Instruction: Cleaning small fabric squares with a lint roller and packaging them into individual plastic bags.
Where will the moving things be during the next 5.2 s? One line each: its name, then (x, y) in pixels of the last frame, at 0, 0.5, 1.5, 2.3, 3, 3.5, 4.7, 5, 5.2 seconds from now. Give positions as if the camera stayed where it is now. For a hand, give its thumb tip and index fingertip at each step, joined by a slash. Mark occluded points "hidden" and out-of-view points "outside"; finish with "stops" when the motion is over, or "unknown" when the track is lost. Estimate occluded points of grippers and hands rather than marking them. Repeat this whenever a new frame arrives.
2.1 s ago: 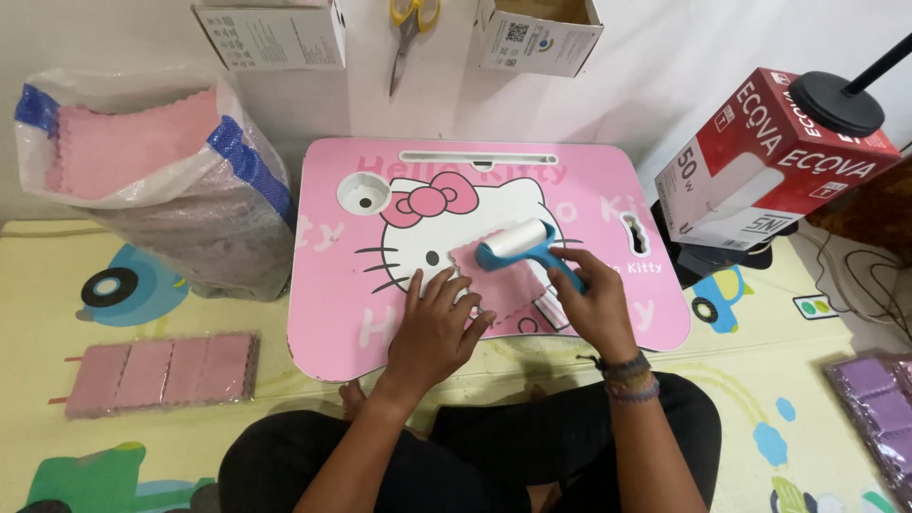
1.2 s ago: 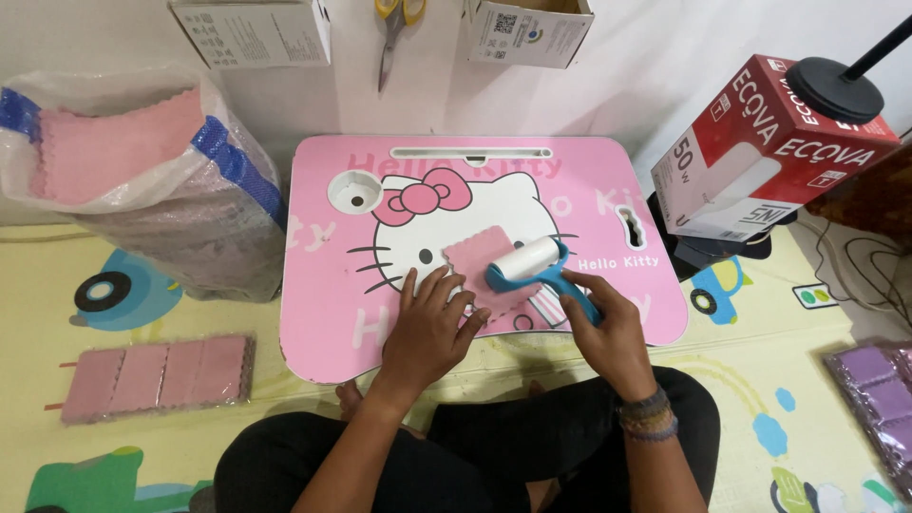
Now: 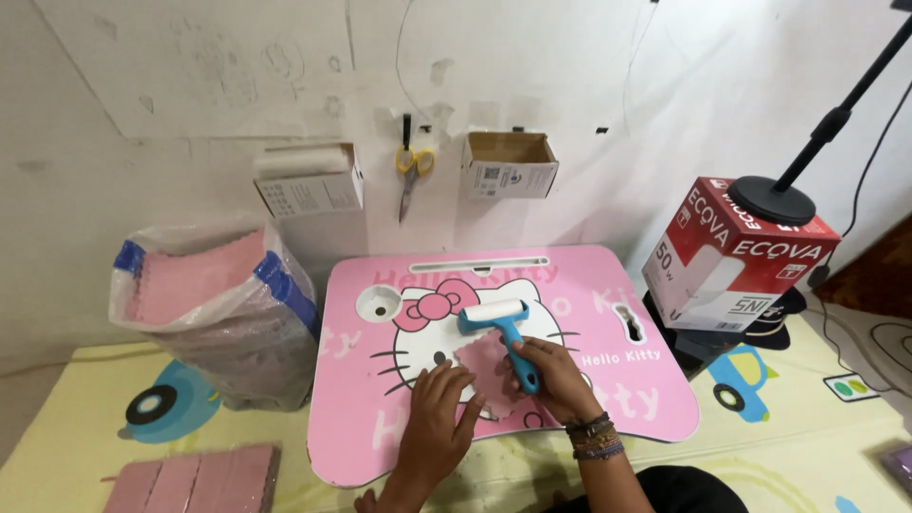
blue lint roller: (502, 326) (608, 238) (530, 167) (536, 177) stops
pink fabric square: (489, 369) (503, 371) (504, 369) (503, 371) (514, 389) stops
left hand: (479, 399)/(477, 379) (474, 393)/(470, 374) (479, 393)/(473, 374) (521, 455)/(496, 384) (509, 437)/(503, 405) (495, 401)/(481, 362) (491, 400)/(480, 368) (491, 398)/(492, 377) (491, 399)/(493, 382)
right hand: (513, 345)/(508, 353) (615, 254)/(598, 254) (557, 169)/(525, 188) (522, 425)/(510, 354) (541, 418)/(532, 403) (540, 394)/(548, 359) (535, 386)/(534, 377) (536, 384)/(533, 366) (536, 385)/(529, 380)

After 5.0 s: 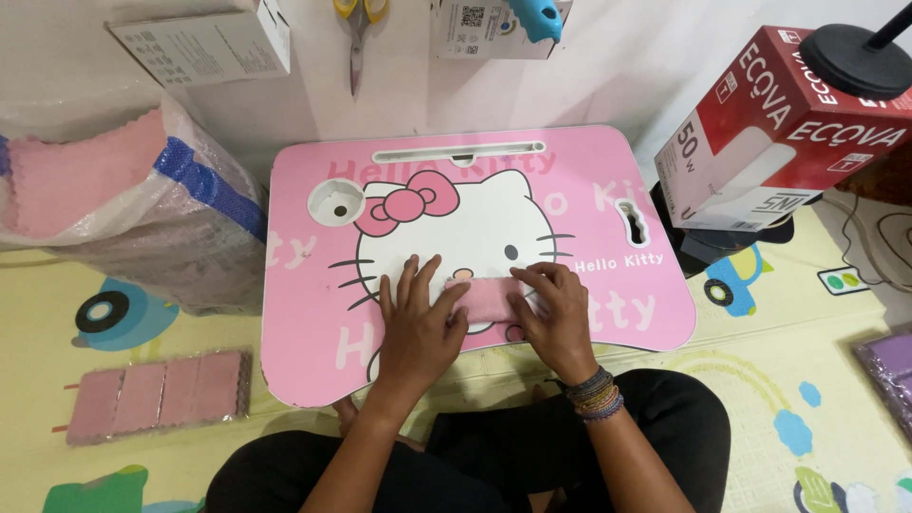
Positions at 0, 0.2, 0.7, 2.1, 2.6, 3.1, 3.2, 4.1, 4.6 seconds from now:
blue lint roller: (536, 17) (536, 17) (536, 17) (536, 17) (536, 17) outside outside (504, 261) (510, 268)
pink fabric square: (486, 299) (484, 299) (478, 300) (473, 274) (464, 279) (461, 275) (458, 273) (465, 290) (460, 290)
left hand: (463, 310)/(464, 286) (463, 311)/(466, 292) (468, 314)/(458, 275) (453, 300)/(446, 276) (472, 326)/(454, 298) (483, 328)/(455, 289) (486, 328)/(456, 289) (515, 360)/(488, 314) (457, 321)/(427, 284)
right hand: (515, 292)/(512, 273) (515, 294)/(506, 288) (502, 307)/(507, 284) (504, 261)/(514, 231) (557, 99)/(522, 120) outside (531, 1)/(509, 11) (535, 293)/(531, 264) (571, 291)/(552, 261)

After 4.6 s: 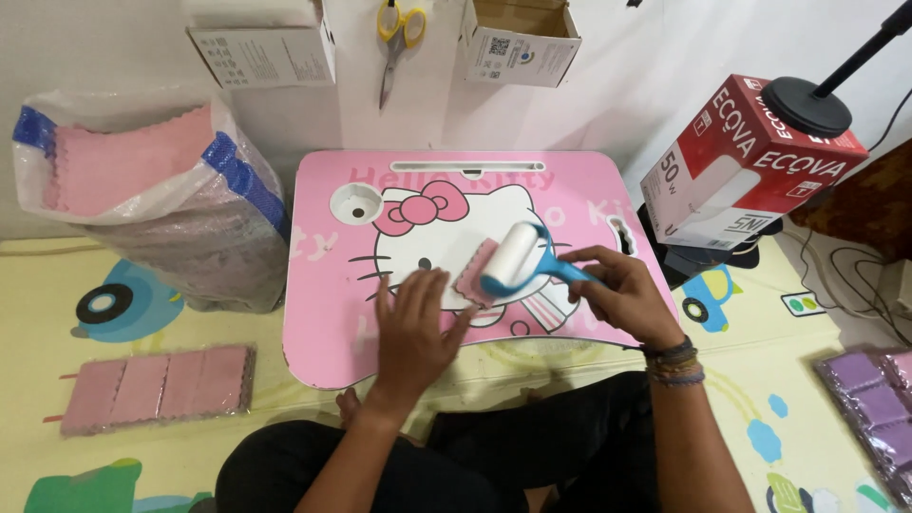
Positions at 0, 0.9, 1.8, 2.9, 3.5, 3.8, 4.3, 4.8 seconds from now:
blue lint roller: (526, 262) (483, 260) (509, 256) (492, 281) (529, 277) (516, 276) (499, 252) (514, 289)
pink fabric square: (482, 274) (482, 274) (488, 286) (494, 293) (486, 280) (488, 286) (487, 287) (478, 284)
left hand: (476, 310)/(448, 277) (436, 291)/(419, 267) (494, 330)/(473, 304) (417, 282)/(423, 263) (505, 348)/(492, 307) (504, 348)/(488, 313) (501, 346)/(487, 314) (416, 286)/(427, 270)
right hand: (578, 286)/(561, 259) (525, 284)/(512, 257) (534, 287)/(531, 262) (536, 301)/(518, 276) (564, 316)/(559, 286) (545, 314)/(541, 285) (525, 284)/(522, 259) (568, 312)/(553, 285)

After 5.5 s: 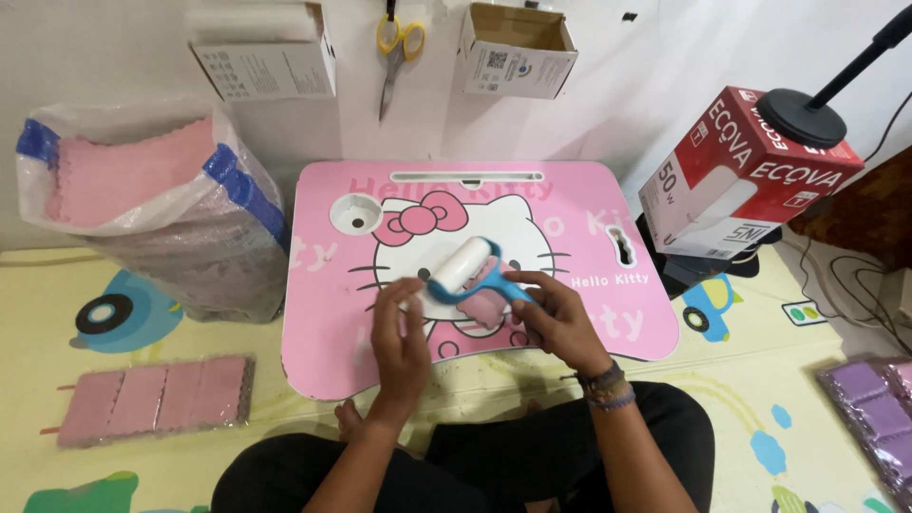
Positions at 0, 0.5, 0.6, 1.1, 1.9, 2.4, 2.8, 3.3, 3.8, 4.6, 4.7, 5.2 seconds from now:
blue lint roller: (476, 275) (515, 289) (512, 281) (510, 248) (471, 287) (522, 291) (503, 268) (493, 253) (573, 198) (538, 39) (540, 42) (542, 53)
left hand: (409, 297)/(421, 284) (507, 355)/(494, 322) (505, 354)/(492, 323) (488, 334)/(476, 309) (460, 330)/(447, 297) (498, 349)/(488, 317) (497, 346)/(487, 322) (471, 319)/(465, 304) (448, 303)/(453, 294) stops
right hand: (516, 302)/(506, 274) (546, 328)/(540, 299) (538, 319)/(534, 291) (544, 282)/(538, 253) (508, 312)/(494, 287) (554, 328)/(548, 300) (523, 302)/(522, 276) (508, 281)/(502, 285) (602, 201)/(574, 203) (560, 62)/(537, 73) (570, 56)/(536, 62) (566, 209)/(542, 206)

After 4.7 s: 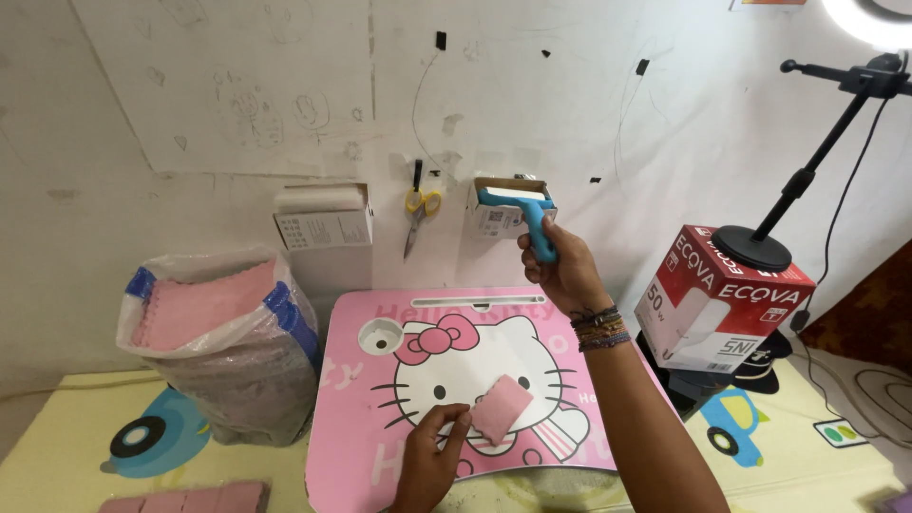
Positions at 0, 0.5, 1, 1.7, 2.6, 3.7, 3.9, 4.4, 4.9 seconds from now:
small clear plastic bag: hidden hidden hidden hidden hidden (479, 326) (513, 386) (523, 406) (563, 428)
left hand: (466, 418)/(470, 411) (467, 418)/(470, 410) (462, 424)/(466, 418) (373, 327)/(386, 323) (316, 183)/(322, 184) (458, 322)/(460, 318) (479, 371)/(476, 367) (486, 401)/(486, 398) (549, 470)/(549, 472)
right hand: (547, 218)/(524, 222) (561, 332)/(541, 329) (557, 399)/(553, 383) (552, 399)/(548, 388) (550, 398)/(545, 388) (590, 400)/(548, 359) (594, 382)/(531, 358) (557, 383)/(559, 358) (623, 391)/(562, 379)

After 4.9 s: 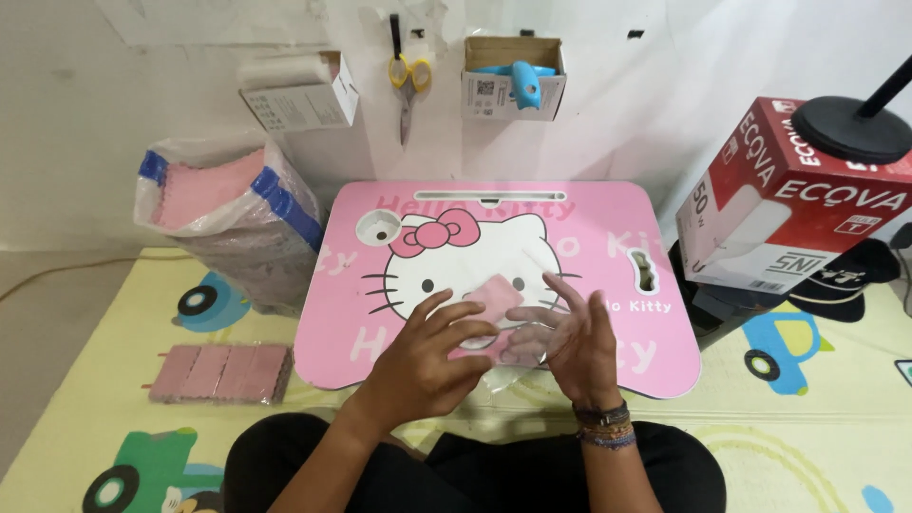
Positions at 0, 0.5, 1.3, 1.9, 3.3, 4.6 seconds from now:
pink fabric square: (492, 302) (492, 302) (479, 311) (519, 312) (546, 283) (537, 303)
small clear plastic bag: (519, 325) (481, 306) (432, 252) (447, 264) (490, 281) (495, 311)
left hand: (487, 363)/(485, 364) (455, 295)/(456, 272) (414, 266)/(411, 256) (428, 274)/(422, 261) (477, 287)/(478, 268) (491, 299)/(499, 271)
right hand: (597, 294)/(543, 277) (525, 298)/(555, 258) (497, 318)/(476, 294) (515, 318)/(514, 294) (549, 281)/(560, 270) (556, 283)/(547, 274)

